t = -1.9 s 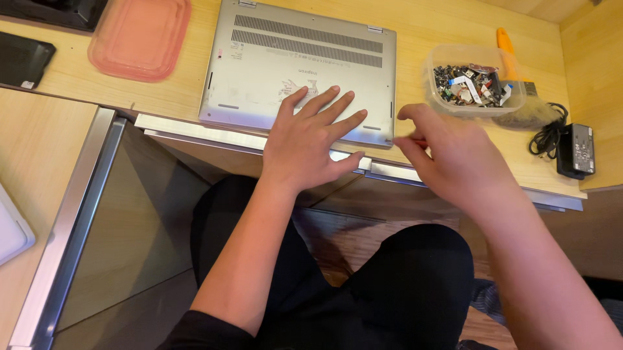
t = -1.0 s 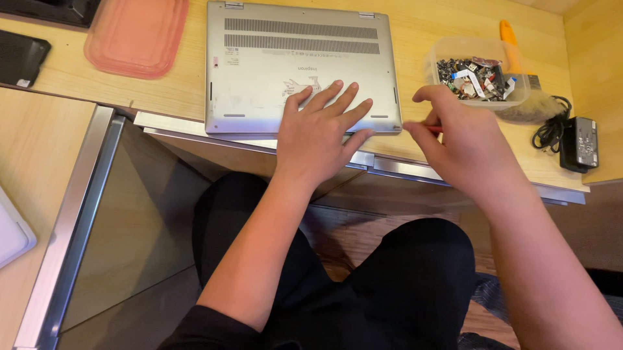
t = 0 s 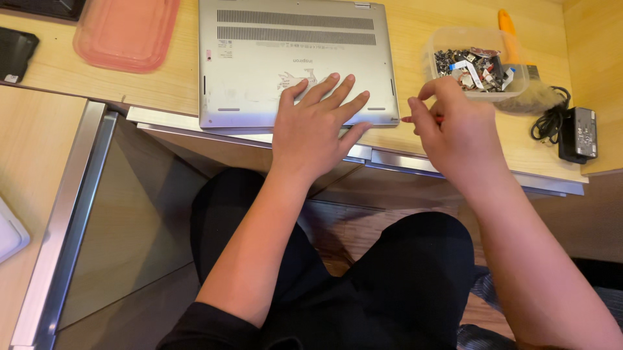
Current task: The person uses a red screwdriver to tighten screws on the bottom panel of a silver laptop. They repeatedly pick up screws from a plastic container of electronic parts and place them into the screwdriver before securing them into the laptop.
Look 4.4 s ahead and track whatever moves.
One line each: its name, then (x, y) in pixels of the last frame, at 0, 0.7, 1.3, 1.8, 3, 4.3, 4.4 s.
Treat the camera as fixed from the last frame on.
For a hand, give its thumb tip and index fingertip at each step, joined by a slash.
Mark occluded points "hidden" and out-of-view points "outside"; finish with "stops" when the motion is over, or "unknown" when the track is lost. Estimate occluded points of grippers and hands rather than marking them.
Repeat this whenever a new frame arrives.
red screwdriver: (434, 119) (433, 119) (436, 122) (423, 123) (424, 120) (407, 117) (413, 117)
right hand: (412, 103)/(421, 103) (403, 117)/(422, 94) (410, 112)/(421, 116) (408, 126)/(410, 111) (410, 120)/(412, 122) (421, 121)/(426, 140) (415, 121)/(411, 131)

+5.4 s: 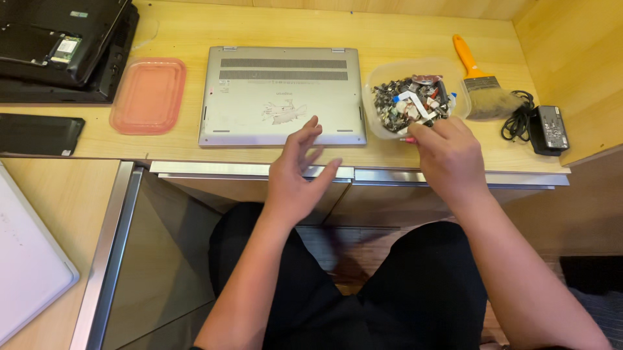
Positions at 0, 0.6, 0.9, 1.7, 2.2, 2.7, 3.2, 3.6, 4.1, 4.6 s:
red screwdriver: (410, 140) (433, 264) (453, 267) (449, 309) (440, 315) (434, 308) (446, 277) (447, 275) (437, 281) (439, 283)
clear plastic container of electronic parts: (415, 98) (394, 227) (406, 249) (410, 257) (412, 254) (411, 254) (411, 258) (414, 262) stops
left hand: (340, 164)/(321, 130) (384, 288)/(343, 200) (387, 322)/(348, 219) (384, 338)/(349, 226) (387, 334)/(350, 223) (386, 336)/(351, 223) (388, 340)/(349, 226) (391, 343)/(352, 230) (395, 343)/(355, 231) (392, 349)/(355, 233)
right hand: (416, 132)/(411, 131) (428, 289)/(419, 234) (449, 276)/(458, 254) (440, 307)/(444, 307) (424, 317)/(429, 311) (421, 309)/(425, 308) (444, 278)/(446, 275) (442, 277)/(446, 270) (433, 284)/(434, 276) (434, 286)/(434, 278)

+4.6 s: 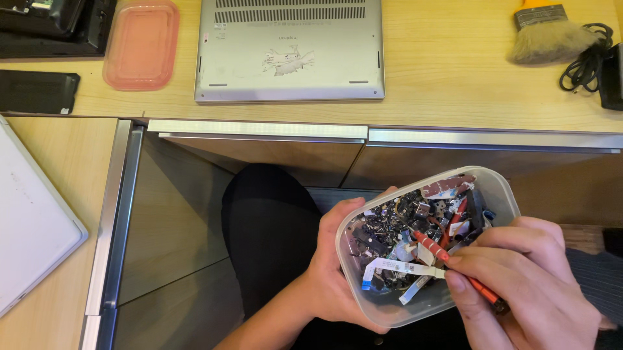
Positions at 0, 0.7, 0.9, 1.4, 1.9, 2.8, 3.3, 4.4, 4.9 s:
red screwdriver: (455, 265) (471, 267) (484, 263) (510, 252) (590, 158) (551, 209) (541, 224) (540, 221) (523, 213)
clear plastic container of electronic parts: (426, 245) (430, 242) (429, 233) (435, 202) (474, 74) (473, 53) stops
small screw: hidden hidden hidden hidden (503, 113) (451, 166) (447, 179) stops
left hand: (393, 332)/(358, 204) (398, 327)/(363, 201) (399, 311)/(363, 195) (413, 272)/(372, 171) (489, 126)/(425, 52) (457, 174)/(463, 166) (453, 182)/(454, 172) (461, 180)/(460, 181) (464, 170)/(449, 179)
right hand: (448, 269)/(450, 260) (463, 272)/(469, 259) (478, 266)/(482, 251) (511, 249)/(515, 244) (604, 158)/(609, 159) (557, 198)/(565, 194) (539, 220)/(548, 215) (553, 229)/(556, 220) (506, 210)/(544, 200)

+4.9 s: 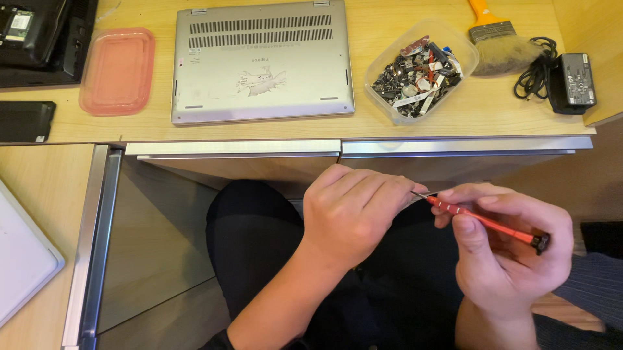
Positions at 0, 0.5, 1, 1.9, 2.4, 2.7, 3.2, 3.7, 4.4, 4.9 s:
red screwdriver: (477, 218) (473, 214) (474, 179) (415, 85) (350, 86) (348, 88) (334, 88) (330, 82) (514, 77) (516, 76)
small screw: (411, 192) (406, 190) (405, 165) (369, 98) (318, 113) (318, 114) (316, 114) (315, 115) hidden hidden
left hand: (420, 181)/(408, 190) (424, 182)/(409, 176) (373, 106)/(321, 65) (291, 153)/(293, 105) (305, 150)/(293, 113) (304, 149)/(293, 113) (304, 149)/(292, 114) (304, 150)/(291, 119) (322, 106)/(313, 111) (312, 108)/(316, 114)
right hand: (461, 216)/(494, 205) (460, 212)/(488, 208) (473, 178)/(496, 170) (418, 73)/(428, 75) (344, 78)/(354, 74) (340, 82)/(350, 78) (317, 102)/(333, 87) (302, 87)/(335, 89) (525, 52)/(532, 74) (528, 53)/(534, 77)

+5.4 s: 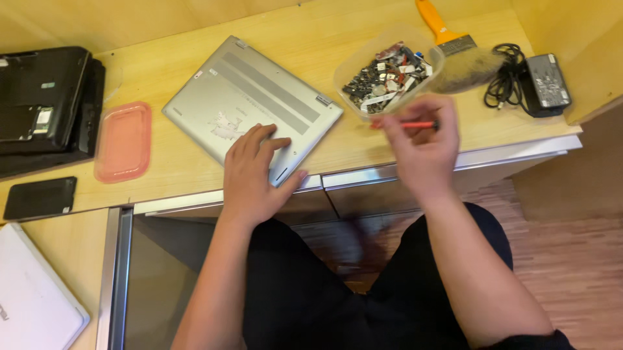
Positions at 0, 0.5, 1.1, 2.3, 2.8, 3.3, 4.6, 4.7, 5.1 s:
red screwdriver: (401, 124) (311, 133) (302, 135) (429, 62) (440, 121) (450, 181) hidden hidden (450, 266)
clear plastic container of electronic parts: (389, 75) (389, 75) (389, 75) (389, 75) (389, 77) (395, 153) (368, 296) stops
left hand: (302, 175)/(286, 144) (296, 177)/(283, 147) (295, 175)/(281, 149) (289, 167)/(282, 147) (288, 166)/(283, 148) (294, 196)/(274, 159) (296, 296)/(343, 237) stops
right hand: (375, 113)/(407, 107) (297, 132)/(313, 121) (299, 149)/(289, 131) (419, 59)/(432, 33) (389, 81)/(402, 110) (433, 179)/(433, 210) (351, 311)/(348, 289) (357, 293)/(359, 268) (358, 299)/(364, 281)

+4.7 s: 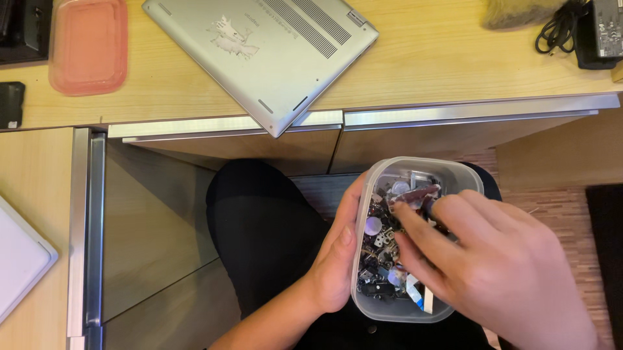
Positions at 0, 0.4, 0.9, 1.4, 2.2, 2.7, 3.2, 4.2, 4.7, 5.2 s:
red screwdriver: hidden (522, 208) (520, 200) (550, 220) (600, 252) hidden hidden hidden hidden hidden
clear plastic container of electronic parts: (416, 239) (418, 237) (419, 234) (423, 237) (405, 224) (393, 211) (398, 213) (407, 229) stops
left hand: (349, 231)/(390, 171) (350, 231)/(392, 172) (351, 228)/(386, 172) (358, 231)/(394, 174) (352, 227)/(366, 162) (350, 229)/(343, 160) (349, 219)/(355, 160) (441, 310)/(421, 234) (423, 287)/(407, 222) (423, 286)/(413, 238)
right hand: (397, 235)/(403, 208) (398, 241)/(407, 222) (406, 246)/(398, 220) (395, 237)/(384, 226) outside/(561, 199) (392, 265)/(400, 204) (441, 218)/(424, 175) (456, 234)/(433, 189) (454, 234)/(430, 190) (451, 234)/(428, 190)

